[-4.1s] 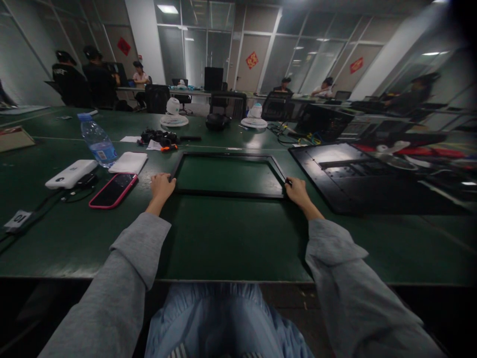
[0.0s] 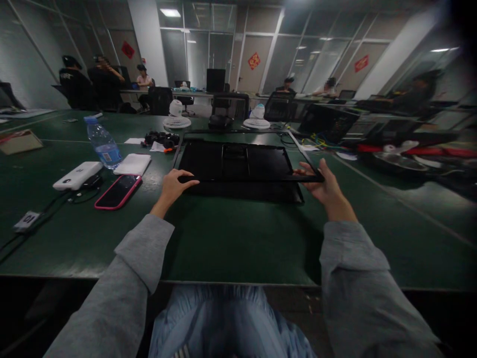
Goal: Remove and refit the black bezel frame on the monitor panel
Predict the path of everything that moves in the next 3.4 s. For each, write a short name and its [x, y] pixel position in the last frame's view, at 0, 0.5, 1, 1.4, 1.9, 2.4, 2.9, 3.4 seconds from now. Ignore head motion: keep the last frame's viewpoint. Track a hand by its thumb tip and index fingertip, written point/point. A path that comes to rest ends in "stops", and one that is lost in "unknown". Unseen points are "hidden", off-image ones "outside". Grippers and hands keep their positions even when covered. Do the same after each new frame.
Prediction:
black bezel frame: [241, 155] [236, 163] [237, 167] [236, 167] [237, 169] [236, 169] stops
left hand: [196, 181]/[191, 176] [198, 186]/[195, 182] [196, 184]/[194, 182] [178, 177]/[176, 174] [179, 179]/[179, 175] [179, 179]/[179, 174] [179, 179]/[178, 174] [177, 174]/[174, 176]
right hand: [317, 159]/[302, 165] [294, 179]/[292, 179] [293, 186]/[291, 177] [294, 182]/[294, 174] [295, 184]/[295, 175] [294, 182]/[296, 174] stops

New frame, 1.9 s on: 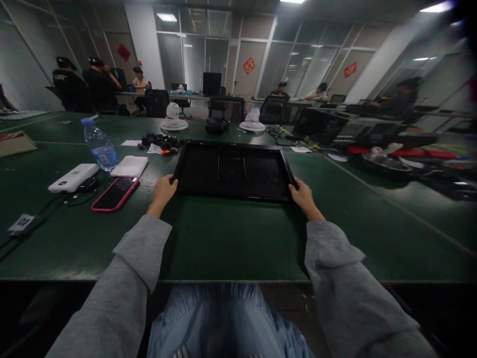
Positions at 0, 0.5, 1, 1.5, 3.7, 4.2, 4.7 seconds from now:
black bezel frame: [233, 170] [232, 170] [232, 170] [229, 170] [358, 175] [362, 150] [279, 137]
black monitor panel: [233, 171] [233, 171] [232, 171] [230, 171] [353, 179] stops
left hand: [176, 180]/[176, 177] [176, 181]/[176, 175] [176, 181]/[175, 175] [174, 176]/[171, 178] [166, 175]/[162, 173] [166, 175]/[163, 173] [163, 172]/[162, 169]
right hand: [289, 184]/[289, 176] [288, 183]/[290, 175] [287, 182]/[289, 174] [287, 180]/[287, 175] [370, 205]/[404, 193] [350, 187]/[387, 175] [303, 170]/[322, 152]

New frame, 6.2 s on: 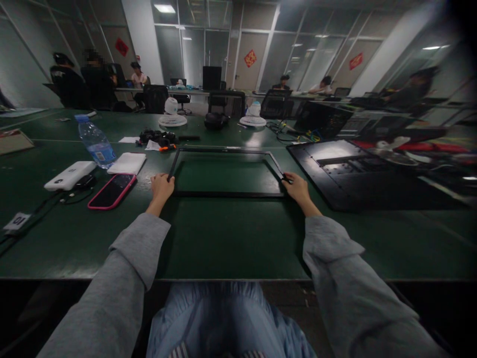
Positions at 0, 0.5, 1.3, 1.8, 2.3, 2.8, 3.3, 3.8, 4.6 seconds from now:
black bezel frame: [227, 172] [229, 175] [229, 172] [230, 165] [235, 148] [233, 158] [229, 162] [231, 166] [231, 166]
black monitor panel: [358, 175] [358, 175] [358, 175] [308, 172] [267, 169] [232, 167] stops
left hand: [172, 178]/[172, 178] [173, 178]/[172, 175] [193, 188]/[187, 186] [192, 185]/[186, 183] [190, 179]/[184, 176] [191, 182]/[185, 178] [190, 185]/[186, 181] [185, 177]/[182, 170] [175, 176]/[174, 172]
right hand: [283, 181]/[282, 174] [284, 183]/[283, 173] [360, 187]/[404, 175] unknown

